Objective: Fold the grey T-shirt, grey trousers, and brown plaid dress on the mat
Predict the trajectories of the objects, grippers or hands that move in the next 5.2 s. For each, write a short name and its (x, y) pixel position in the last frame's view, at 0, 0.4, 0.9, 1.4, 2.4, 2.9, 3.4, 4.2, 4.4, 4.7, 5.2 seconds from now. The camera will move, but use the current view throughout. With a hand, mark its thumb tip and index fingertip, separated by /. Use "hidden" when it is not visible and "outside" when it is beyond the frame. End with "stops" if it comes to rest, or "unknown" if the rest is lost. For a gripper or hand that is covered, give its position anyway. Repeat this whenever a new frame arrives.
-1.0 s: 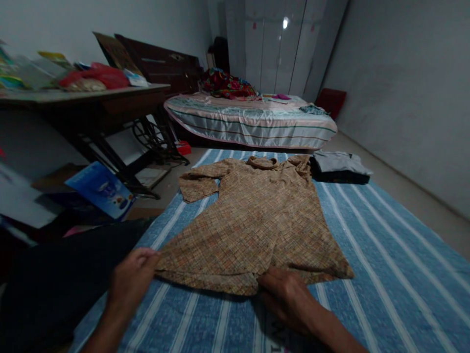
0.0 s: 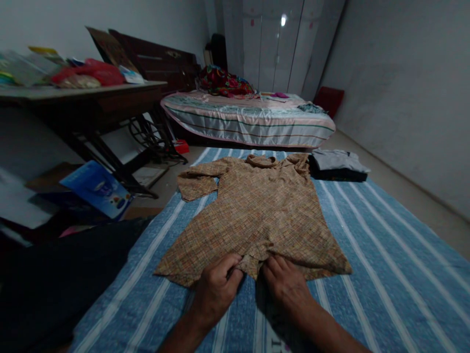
brown plaid dress: (258, 216) (258, 215) (259, 213) (260, 212) (261, 215) (262, 218) (261, 220) (264, 219) (264, 219) (264, 220) (267, 222)
left hand: (236, 266)/(244, 267) (239, 281)/(252, 270) (242, 289)/(264, 270) (261, 292)/(266, 293) (251, 296)/(265, 291) (255, 297)/(267, 300) (219, 279)/(232, 264) (214, 279)/(227, 274) (215, 275)/(225, 277) (215, 276)/(225, 278) (215, 294)/(224, 301)
right hand: (270, 275)/(264, 274) (273, 273)/(268, 276) (287, 244)/(279, 243) (286, 259)/(276, 261) (341, 271)/(327, 263) (380, 285)/(375, 278) (378, 289)/(373, 280) (387, 292)/(381, 285) (386, 291)/(382, 286) (388, 292)/(384, 289) (391, 301)/(389, 296)

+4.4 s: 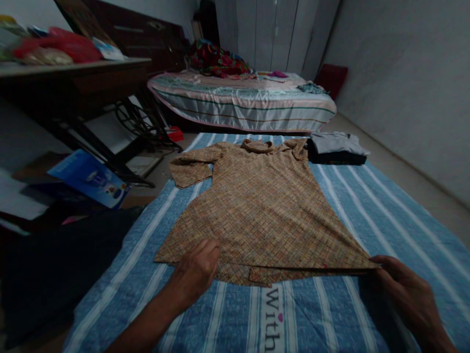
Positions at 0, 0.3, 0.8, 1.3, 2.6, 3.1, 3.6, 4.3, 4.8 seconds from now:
brown plaid dress: (258, 204) (259, 205) (261, 207) (261, 209) (254, 219) (250, 220) (247, 221) (247, 216) (247, 212)
left hand: (210, 258)/(220, 260) (209, 260)/(220, 261) (210, 276)/(219, 282) (212, 275)/(217, 285) unknown
right hand: (375, 268)/(371, 263) (377, 269)/(373, 266) (379, 276)/(377, 271) (380, 282)/(373, 277) (250, 290)/(248, 293) unknown

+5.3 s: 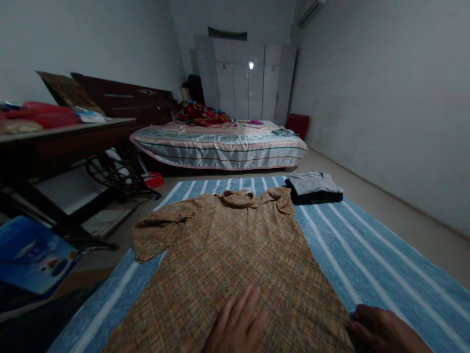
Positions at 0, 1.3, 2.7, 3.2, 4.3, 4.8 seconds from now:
brown plaid dress: (234, 279) (228, 243) (227, 248) (227, 250) (230, 250) (233, 252)
left hand: (261, 334)/(263, 300) (258, 210)/(257, 210) (257, 212)/(256, 212) (252, 212)/(255, 211) (259, 212)/(257, 207) (258, 213)/(256, 207)
right hand: (346, 316)/(349, 330) (278, 207)/(278, 208) (274, 197)/(275, 200) (277, 205)/(268, 196) (320, 203)/(319, 205) (274, 203)/(274, 202)

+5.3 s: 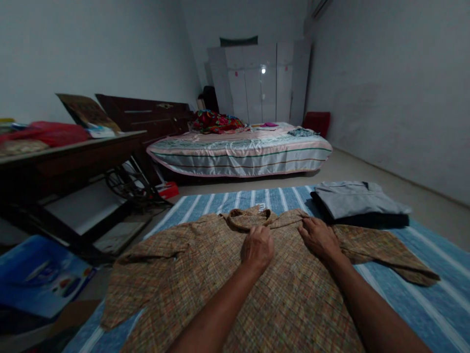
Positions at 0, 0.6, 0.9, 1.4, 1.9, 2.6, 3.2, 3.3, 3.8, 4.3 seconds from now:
brown plaid dress: (246, 299) (252, 294) (257, 294) (259, 292) (257, 293) (257, 294) (254, 289) stops
left hand: (268, 237)/(270, 236) (255, 217)/(256, 219) (259, 207)/(260, 208) (261, 196)/(259, 195) (238, 209)/(230, 213) (223, 217)/(219, 217) (219, 213)/(217, 213) (230, 212)/(229, 212) (242, 211)/(242, 211) (268, 211)/(273, 211)

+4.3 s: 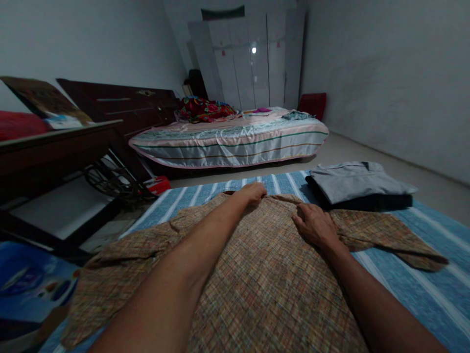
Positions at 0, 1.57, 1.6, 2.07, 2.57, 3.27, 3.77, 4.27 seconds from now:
left hand: (260, 201)/(264, 201) (259, 197)/(263, 199) (259, 196)/(263, 198) (260, 190)/(264, 191) unknown
right hand: (296, 215)/(298, 213) (312, 213)/(311, 215) stops

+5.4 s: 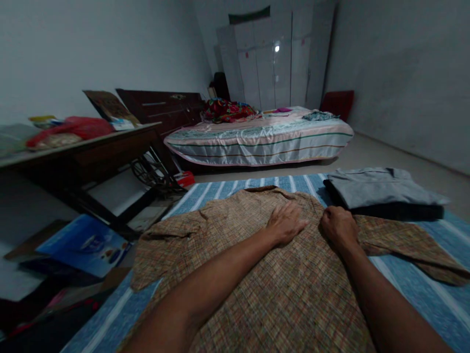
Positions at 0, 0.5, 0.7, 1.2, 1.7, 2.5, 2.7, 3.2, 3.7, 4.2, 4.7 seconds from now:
brown plaid dress: (264, 277) (265, 277) (265, 276) (264, 274) (270, 282) (270, 321) stops
left hand: (307, 224)/(303, 211) (217, 215)/(222, 213) (213, 217)/(216, 219) (230, 221)/(230, 213) (234, 240)/(234, 227) (205, 267)/(207, 249) (200, 278)/(202, 257) (188, 311)/(192, 284) (174, 345)/(180, 308) outside/(158, 323) outside
right hand: (327, 213)/(326, 215) (326, 216)/(325, 217) (327, 216)/(326, 217) (327, 214)/(327, 215) (330, 212)/(329, 212) (314, 273)/(312, 251) (322, 277)/(326, 252) outside/(338, 320) unknown

